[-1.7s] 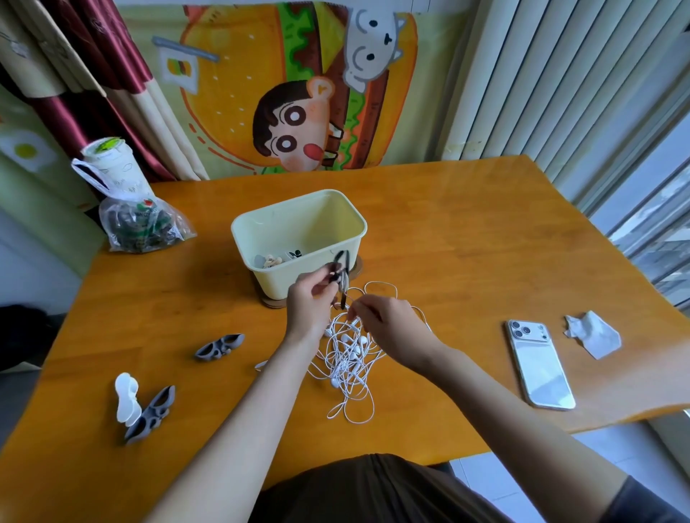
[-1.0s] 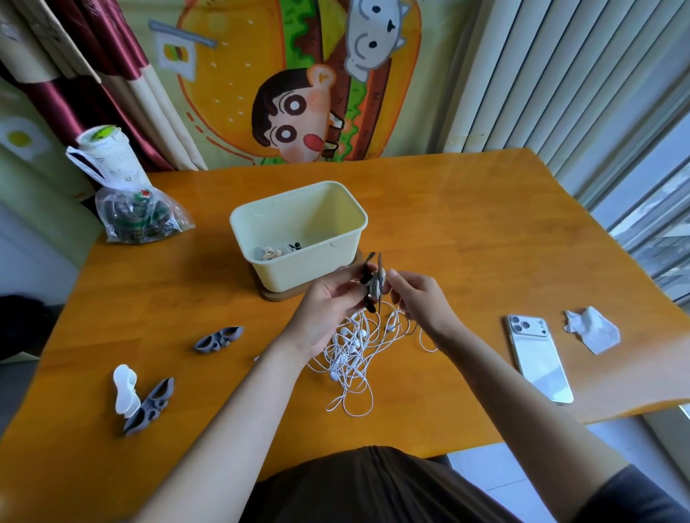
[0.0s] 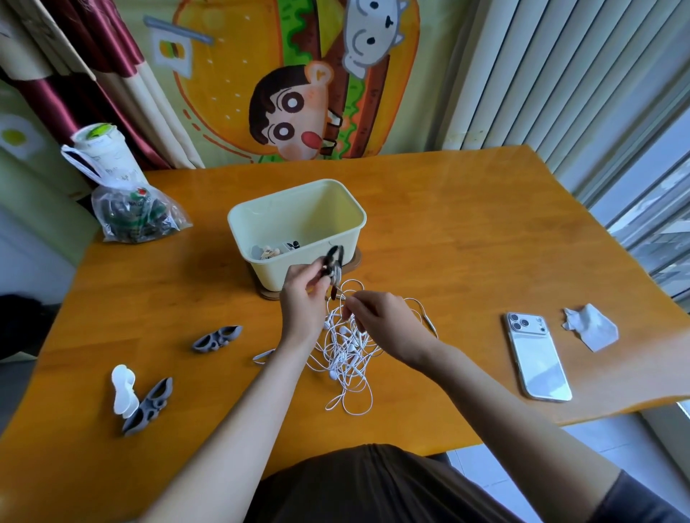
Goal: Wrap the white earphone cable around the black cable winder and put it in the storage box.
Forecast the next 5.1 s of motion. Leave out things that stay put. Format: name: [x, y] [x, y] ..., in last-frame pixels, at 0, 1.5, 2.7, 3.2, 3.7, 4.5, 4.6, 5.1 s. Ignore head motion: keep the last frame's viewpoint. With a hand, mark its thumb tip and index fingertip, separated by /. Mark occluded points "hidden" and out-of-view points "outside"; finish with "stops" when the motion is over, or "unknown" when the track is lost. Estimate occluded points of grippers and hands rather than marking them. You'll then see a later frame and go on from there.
black cable winder: [334, 270] [346, 261] [362, 301] [353, 268] [329, 265] [353, 318] [361, 321] [370, 294]
white earphone cable: [337, 275] [349, 265] [365, 303] [356, 270] [331, 268] [356, 321] [363, 323] [372, 295]
left hand: [321, 276]/[325, 254] [345, 271]/[350, 248] [352, 306]/[365, 281] [351, 277]/[358, 253] [328, 274]/[326, 251] [342, 320]/[355, 301] [349, 323]/[363, 302] [363, 300]/[376, 281]
right hand: [349, 296]/[346, 321] [367, 288]/[363, 311] [383, 264]/[380, 281] [371, 276]/[372, 301] [356, 300]/[348, 317] [371, 283]/[365, 305] [379, 277]/[375, 298] [379, 281]/[380, 310]

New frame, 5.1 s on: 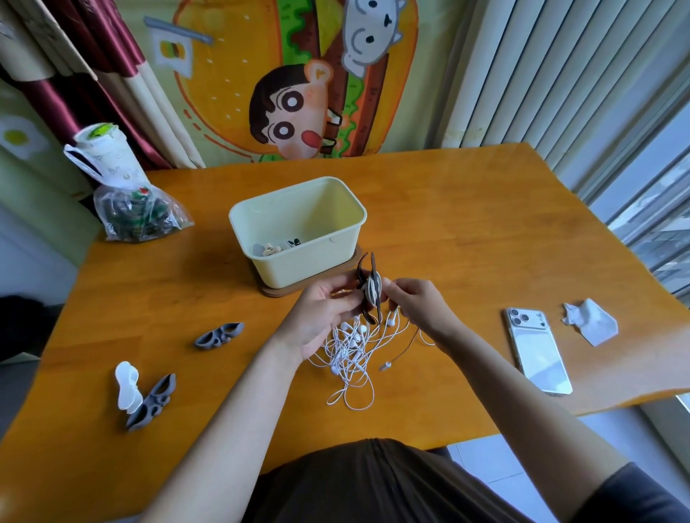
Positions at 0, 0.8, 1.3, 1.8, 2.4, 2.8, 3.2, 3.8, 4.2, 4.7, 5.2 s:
black cable winder: [371, 288] [346, 265] [360, 286] [365, 321] [360, 285] [343, 274] [349, 277] [352, 284] [370, 320] [363, 310] [360, 298]
white earphone cable: [373, 289] [348, 266] [362, 288] [368, 322] [363, 285] [346, 275] [352, 281] [355, 288] [373, 321] [369, 310] [367, 294]
left hand: [364, 295]/[377, 275] [345, 272]/[347, 250] [350, 291]/[358, 264] [357, 320]/[374, 300] [355, 295]/[364, 271] [344, 284]/[348, 265] [343, 283]/[350, 266] [346, 287]/[359, 273] [363, 314]/[380, 301] [357, 306]/[374, 282] [360, 292]/[367, 298]
right hand: [380, 275]/[381, 304] [364, 294]/[368, 319] [373, 277]/[370, 299] [383, 274]/[395, 284] [380, 286]/[384, 298] [365, 305]/[361, 312] [358, 315]/[355, 320] [366, 308]/[362, 313] [375, 304]/[382, 298] [374, 298]/[381, 301] [377, 291]/[381, 297]

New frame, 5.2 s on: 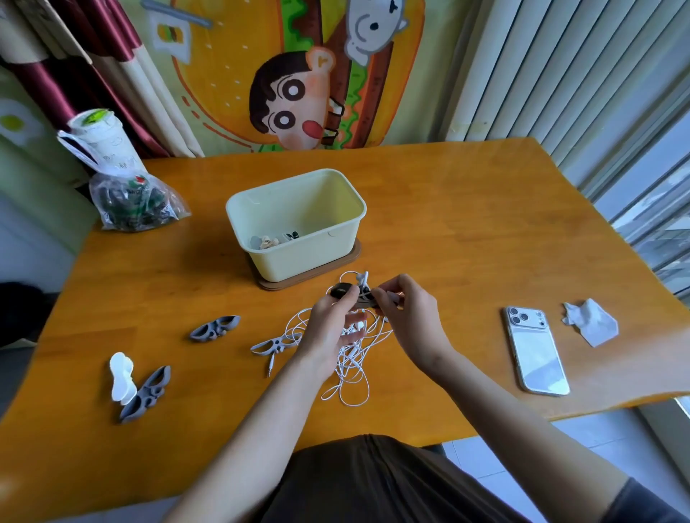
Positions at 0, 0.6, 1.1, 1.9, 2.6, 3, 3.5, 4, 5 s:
black cable winder: [357, 294] [356, 295] [359, 295] [358, 290] [355, 287] [356, 283] [352, 284] [350, 281] [316, 258]
white earphone cable: [363, 290] [361, 287] [363, 288] [363, 282] [361, 279] [363, 276] [359, 275] [358, 273] [323, 251]
left hand: [357, 288]/[364, 294] [348, 284]/[361, 279] [353, 286]/[371, 282] [348, 281]/[352, 278] [342, 283]/[349, 287] [348, 279]/[353, 281] [343, 284]/[343, 283] [347, 279]/[357, 270] [319, 255]/[318, 254]
right hand: [374, 288]/[378, 295] [367, 287]/[372, 287] [368, 283]/[375, 288] [367, 284]/[371, 284] [365, 281]/[367, 281] [366, 279]/[372, 279] [362, 278]/[370, 281] [362, 276]/[363, 278] [330, 276]/[331, 262]

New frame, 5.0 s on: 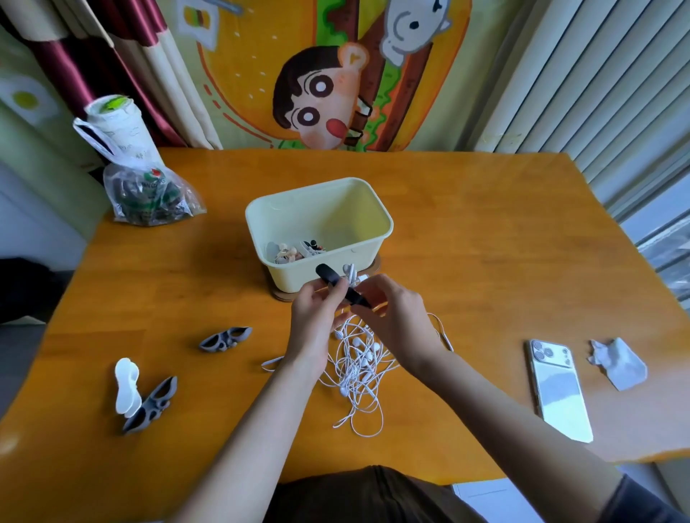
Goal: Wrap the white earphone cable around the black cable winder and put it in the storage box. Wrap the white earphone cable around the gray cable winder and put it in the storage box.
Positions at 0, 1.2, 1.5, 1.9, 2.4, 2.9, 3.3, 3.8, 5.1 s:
black cable winder: [343, 286] [330, 246] [329, 241] stops
white earphone cable: [350, 277] [329, 247] [332, 247] [332, 247] [332, 247] [332, 247] [332, 247] hidden hidden
tangled white earphone cables: [359, 361] [359, 361] [359, 361] [359, 361] [359, 361] [367, 362] [366, 354] [370, 330] [380, 330]
gray cable winder: [273, 363] [273, 363] [273, 363] [302, 355] [276, 342] [267, 348] stops
left hand: [344, 280]/[343, 277] [282, 264]/[281, 266] [276, 260]/[280, 254] [298, 342]/[301, 324] [281, 337]/[279, 324] [341, 325]/[340, 327] [353, 325]/[354, 328] [326, 280]/[324, 260] [350, 239]/[370, 254]
right hand: [356, 305]/[358, 288] [331, 251]/[343, 247] [327, 221]/[326, 219] [311, 334]/[312, 313] [342, 346]/[347, 333] [362, 326]/[328, 308] [361, 316]/[361, 311] [383, 250]/[382, 254] [386, 290]/[385, 293]

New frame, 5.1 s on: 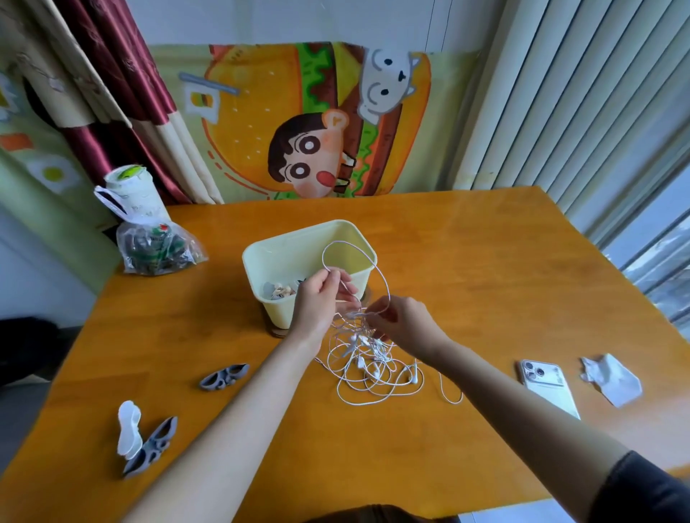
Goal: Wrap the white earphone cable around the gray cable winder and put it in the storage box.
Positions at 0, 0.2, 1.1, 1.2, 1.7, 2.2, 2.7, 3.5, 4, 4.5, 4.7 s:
tangled white earphone cables: [368, 356] [365, 353] [370, 351] [369, 353] [370, 353] [368, 353] [369, 349] [376, 361] [371, 345] [374, 345] [378, 342]
left hand: [333, 271]/[350, 283] [320, 274]/[335, 285] [359, 310]/[338, 294] [372, 315]/[364, 308] [367, 315]/[372, 311] [363, 310]/[357, 309] [350, 311]/[351, 292] [370, 328]/[373, 328] [341, 306]/[344, 304] [351, 389]/[356, 382] [347, 398]/[346, 398]
right hand: [369, 317]/[369, 319] [373, 308]/[373, 318] [367, 292]/[367, 297] [365, 297]/[365, 303] [367, 295]/[371, 303] [360, 305]/[362, 306] [376, 302]/[376, 292] [370, 319]/[374, 306] [371, 295]/[372, 290] [403, 338]/[392, 320] [381, 371]/[372, 363]

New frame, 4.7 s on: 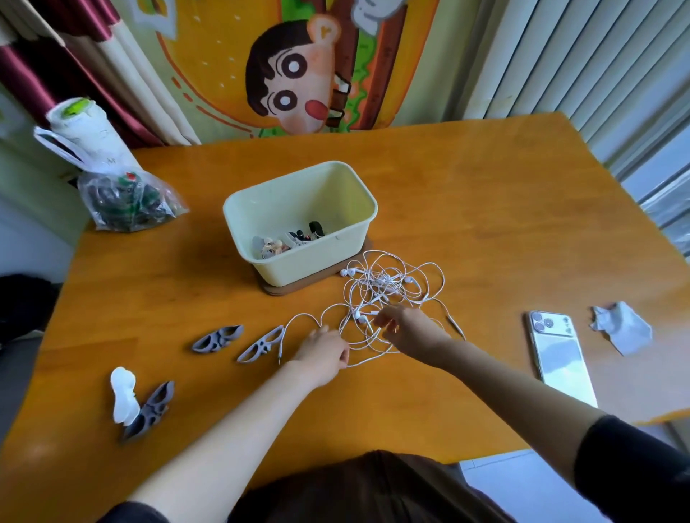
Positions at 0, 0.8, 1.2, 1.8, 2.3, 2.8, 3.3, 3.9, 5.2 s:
tangled white earphone cables: [379, 297] [383, 301] [384, 305] [381, 320] [387, 320] [380, 329] [380, 334] [376, 326] [373, 328]
left hand: [347, 356]/[347, 356] [322, 258]/[327, 271] [334, 230]/[345, 246] [362, 202]/[386, 207] [374, 245]/[386, 259] [347, 245]/[361, 267] [363, 219]/[372, 242] [350, 256]/[354, 261] [350, 259]/[355, 283]
right hand: [383, 330]/[373, 321] [419, 211]/[416, 230] [439, 205]/[428, 220] [348, 252]/[354, 251] [383, 207]/[373, 217] [486, 113]/[477, 121] [388, 210]/[386, 217] [418, 236]/[423, 225] [488, 130]/[485, 149]

